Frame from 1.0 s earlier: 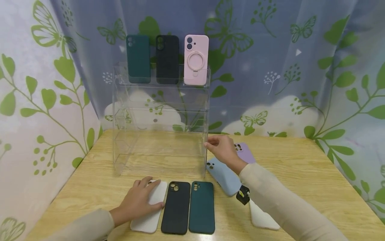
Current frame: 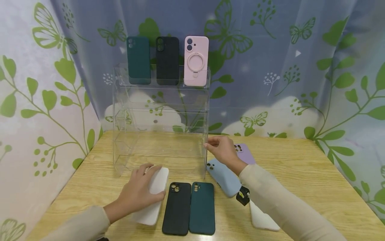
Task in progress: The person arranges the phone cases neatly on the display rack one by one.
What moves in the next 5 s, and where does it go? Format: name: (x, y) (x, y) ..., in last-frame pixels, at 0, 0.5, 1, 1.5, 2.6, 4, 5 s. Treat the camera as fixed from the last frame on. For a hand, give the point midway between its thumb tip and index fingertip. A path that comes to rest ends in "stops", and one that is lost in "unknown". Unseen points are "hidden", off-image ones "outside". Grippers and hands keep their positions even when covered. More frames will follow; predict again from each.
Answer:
white phone case: (151, 196) (147, 159) (137, 114) (132, 81) (134, 86) (139, 85) (140, 84)
left hand: (165, 174) (158, 142) (144, 99) (137, 69) (142, 74) (148, 78) (151, 93)

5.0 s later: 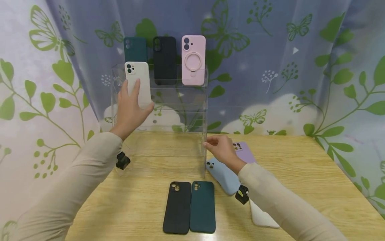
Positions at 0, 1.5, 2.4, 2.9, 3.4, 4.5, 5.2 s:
black phone case: (177, 208) (178, 207) (168, 209) (167, 203) (165, 162) (160, 80) (166, 77)
left hand: (149, 93) (191, 192) (183, 191) (182, 183) (177, 146) (166, 65) (173, 65)

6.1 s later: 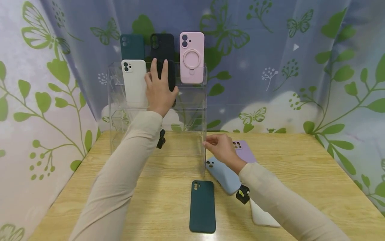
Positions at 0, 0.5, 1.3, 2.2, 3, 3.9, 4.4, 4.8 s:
dark teal phone case: (203, 206) (203, 206) (203, 206) (203, 206) (202, 206) (185, 211) stops
left hand: (173, 75) (173, 77) (171, 89) (193, 177) (205, 200) (198, 193) stops

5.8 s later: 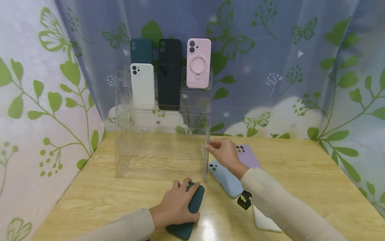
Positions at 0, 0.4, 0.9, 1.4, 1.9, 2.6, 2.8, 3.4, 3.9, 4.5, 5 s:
dark teal phone case: (186, 210) (181, 198) (180, 156) (186, 110) (187, 80) (195, 70) (195, 73) (196, 85) (197, 88) stops
left hand: (201, 193) (196, 180) (189, 142) (195, 99) (196, 69) (202, 60) (202, 63) (203, 74) (205, 77) stops

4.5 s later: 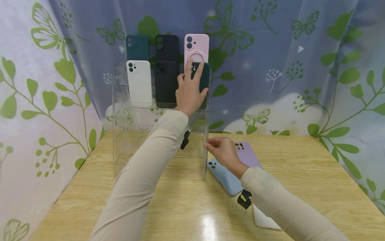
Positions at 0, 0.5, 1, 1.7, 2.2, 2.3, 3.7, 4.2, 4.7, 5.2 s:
cream phone case with large camera cutouts: (262, 215) (262, 215) (262, 215) (262, 215) (262, 215) (262, 215) (262, 215) (262, 215) (263, 202) (263, 203)
left hand: (205, 77) (205, 77) (204, 77) (202, 77) (170, 84) (160, 90) (125, 136) stops
right hand: (204, 141) (204, 142) (204, 141) (204, 142) (204, 142) (204, 142) (206, 141) (244, 157) (252, 176) (252, 180)

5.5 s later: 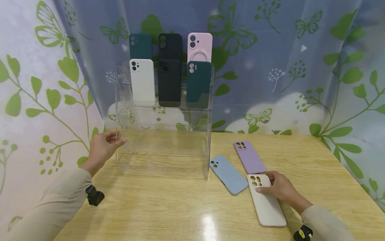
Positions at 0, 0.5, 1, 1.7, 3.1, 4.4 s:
cream phone case with large camera cutouts: (266, 200) (266, 199) (265, 199) (254, 182) (163, 104) (139, 111)
right hand: (258, 178) (256, 179) (252, 178) (245, 158) (172, 89) (155, 116)

